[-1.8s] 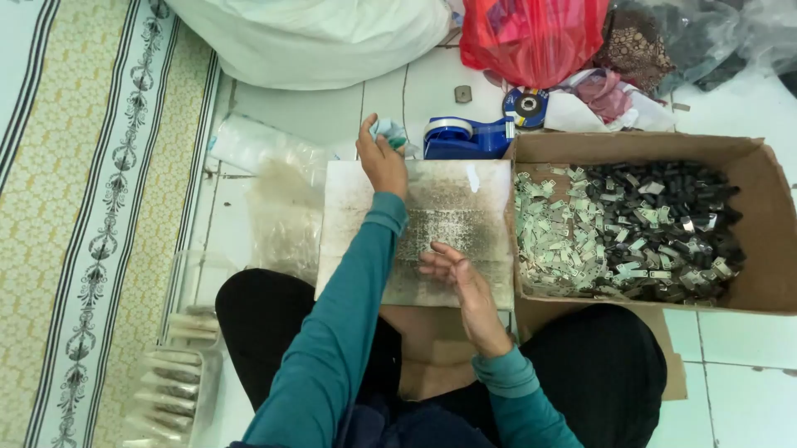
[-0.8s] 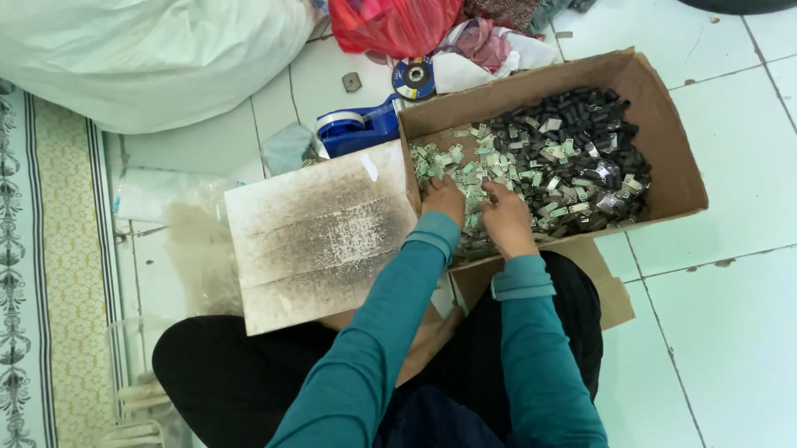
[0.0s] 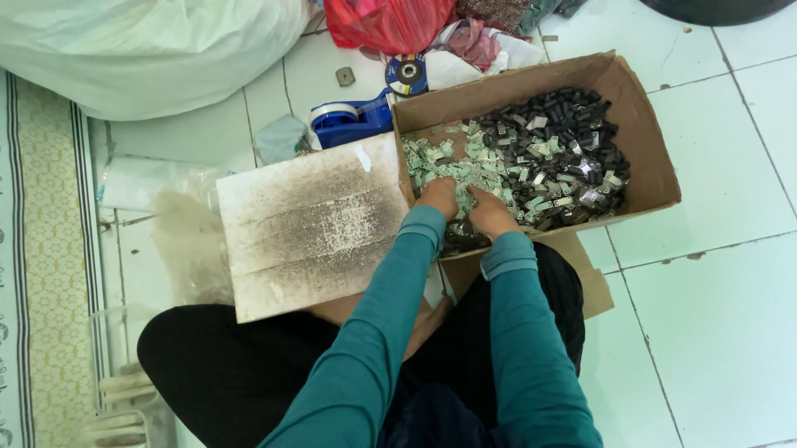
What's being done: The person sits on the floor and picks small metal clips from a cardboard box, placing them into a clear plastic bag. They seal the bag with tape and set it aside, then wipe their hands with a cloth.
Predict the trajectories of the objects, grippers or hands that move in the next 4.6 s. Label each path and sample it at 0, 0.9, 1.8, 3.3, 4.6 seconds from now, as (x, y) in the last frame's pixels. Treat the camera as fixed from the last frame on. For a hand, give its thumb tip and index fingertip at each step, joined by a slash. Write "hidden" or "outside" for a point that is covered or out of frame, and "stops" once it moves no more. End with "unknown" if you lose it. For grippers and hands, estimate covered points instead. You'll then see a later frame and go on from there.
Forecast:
small flat metal pieces: hidden (467, 195) (456, 196) (320, 220) (318, 217)
left hand: (447, 200)/(453, 188) (459, 196)/(461, 183) (448, 201)/(447, 184) (311, 229)/(302, 212) (444, 219)/(443, 222)
right hand: (480, 216)/(469, 189) (474, 196)/(470, 169) (458, 196)/(455, 187) (356, 209)/(349, 198) (465, 227)/(463, 217)

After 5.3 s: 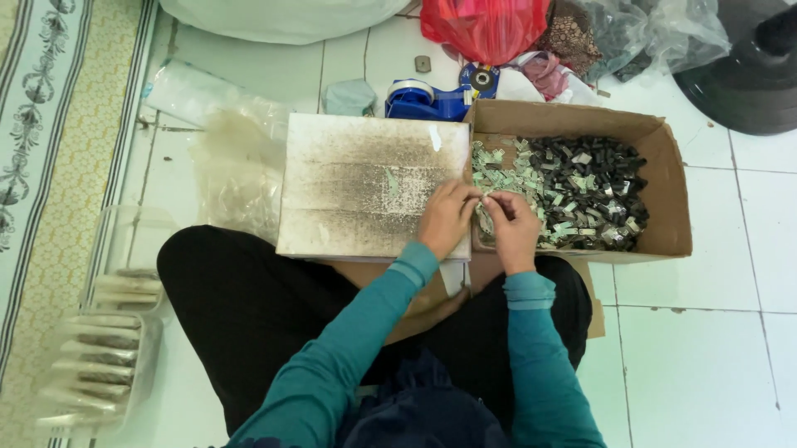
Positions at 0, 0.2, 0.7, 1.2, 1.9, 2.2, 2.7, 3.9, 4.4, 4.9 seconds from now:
small flat metal pieces: (483, 198) (424, 198) (399, 202) (399, 202) (399, 202) (399, 202) (399, 202) hidden hidden hidden
small flat metal pieces: hidden hidden hidden hidden hidden hidden (511, 201) (397, 185) hidden hidden
left hand: (477, 201)/(480, 196) (416, 204)/(421, 196) (449, 193)/(460, 181) (488, 218)/(483, 216) (485, 216)/(482, 214) (484, 216)/(481, 217) (491, 210)/(488, 211) (391, 200)/(387, 184) (497, 219)/(500, 222) (485, 221)/(488, 215)
right hand: (485, 197)/(490, 193) (427, 194)/(432, 185) (468, 176)/(466, 167) (511, 216)/(506, 196) (506, 222)/(505, 208) (508, 227)/(503, 212) (519, 202)/(515, 198) (417, 181)/(417, 170) (519, 215)/(519, 211) (506, 226)/(508, 222)

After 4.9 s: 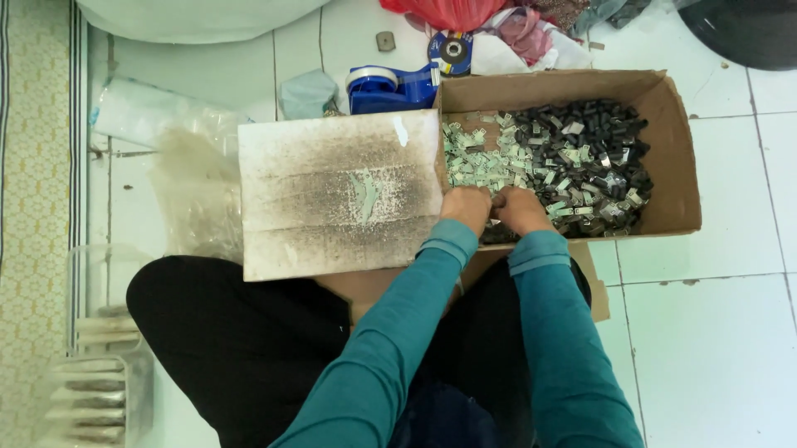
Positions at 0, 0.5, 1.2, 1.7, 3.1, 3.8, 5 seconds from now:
small flat metal pieces: hidden (490, 185) (365, 186) hidden hidden hidden hidden
small flat metal pieces: hidden hidden hidden (502, 208) (387, 196) hidden hidden
left hand: (472, 208)/(474, 201) (487, 185)/(496, 174) (366, 187)/(369, 167) (476, 207)/(480, 213) (380, 191)/(386, 177) (471, 204)/(479, 204) (452, 206)/(450, 210)
right hand: (494, 211)/(497, 205) (491, 192)/(494, 188) (425, 187)/(420, 176) (503, 208)/(503, 204) (394, 203)/(390, 193) (498, 216)/(495, 208) (485, 226)/(484, 209)

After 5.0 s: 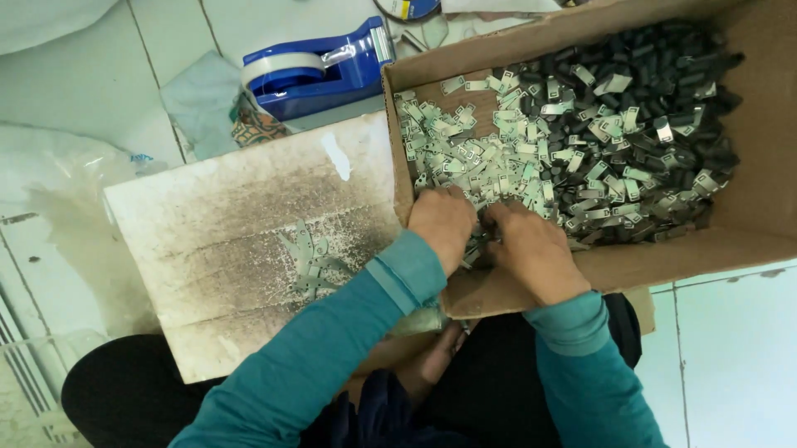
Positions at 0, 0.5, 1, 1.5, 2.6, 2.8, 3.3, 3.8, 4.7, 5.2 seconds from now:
small flat metal pieces: hidden hidden (468, 223) (294, 288) hidden hidden hidden hidden hidden hidden
small flat metal pieces: hidden hidden hidden hidden hidden (483, 201) (321, 280) hidden hidden hidden
left hand: (447, 221)/(446, 224) (453, 203)/(454, 200) (466, 218)/(473, 201) (294, 300)/(288, 266) (448, 201)/(448, 202) (462, 208)/(465, 198) (318, 294)/(318, 279) (374, 268)/(392, 255) (454, 203)/(457, 209) (467, 205)/(472, 178)
right hand: (493, 249)/(490, 223) (492, 225)/(493, 214) (473, 217)/(480, 200) (349, 246)/(339, 231) (483, 219)/(473, 210) (493, 200)/(494, 197) (319, 262)/(315, 251) (463, 218)/(456, 206) (489, 219)/(476, 212) (503, 194)/(500, 186)

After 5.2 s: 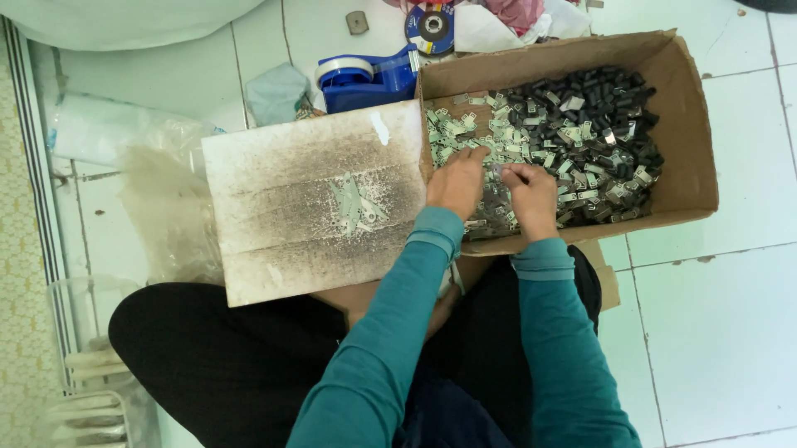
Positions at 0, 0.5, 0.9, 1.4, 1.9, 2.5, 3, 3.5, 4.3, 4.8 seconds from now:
small flat metal pieces: (497, 172) (479, 171) (403, 184) hidden hidden hidden hidden hidden hidden hidden
small flat metal pieces: hidden hidden hidden hidden hidden hidden hidden (480, 175) (370, 197) (330, 197)
left hand: (479, 173)/(483, 153) (473, 154)/(482, 146) (393, 182)/(399, 167) (431, 184)/(449, 168) (463, 195)/(462, 190) (464, 190)/(463, 184) (467, 184)/(474, 173) (472, 166)/(474, 149) (355, 194)/(349, 168) (430, 178)/(445, 158)
right hand: (505, 171)/(502, 167) (482, 172)/(480, 165) (409, 194)/(405, 182) (488, 173)/(484, 164) (496, 204)/(480, 182) (503, 180)/(504, 171) (490, 209)/(486, 203) (487, 201)/(488, 171) (378, 208)/(371, 189) (495, 168)/(489, 157)

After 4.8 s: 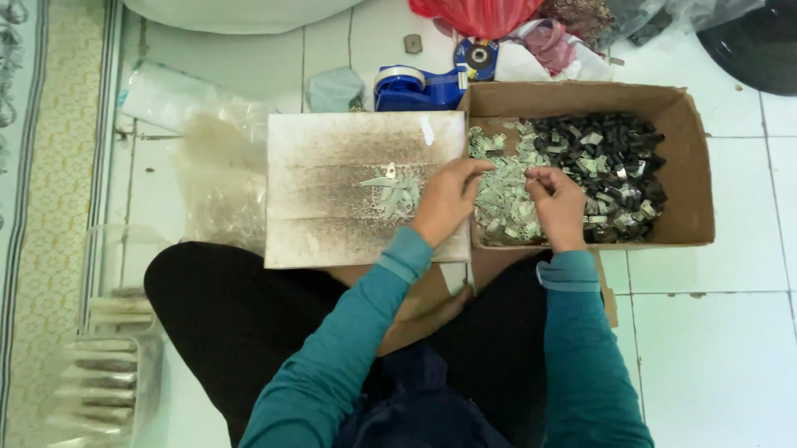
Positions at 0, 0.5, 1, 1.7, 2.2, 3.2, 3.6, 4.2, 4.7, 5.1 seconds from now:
small flat metal pieces: hidden hidden hidden (519, 196) (519, 192) (520, 185) (511, 152) (506, 146) (514, 143) (515, 143)
left hand: (476, 179)/(494, 162) (485, 214)/(483, 196) (490, 214)/(490, 204) (500, 204)/(505, 189) (500, 195)/(506, 180) (507, 168)/(513, 163) (514, 156)/(514, 152) (502, 151)/(508, 140) (505, 145)/(511, 135) (507, 143)/(515, 133)
right hand: (530, 182)/(527, 172) (519, 215)/(525, 207) (517, 211)/(512, 201) (521, 203)/(521, 193) (529, 201)/(530, 186) (528, 195)/(528, 185) (544, 192)/(539, 177) (523, 231)/(500, 234) (517, 226)/(504, 223) (518, 223)/(509, 224)

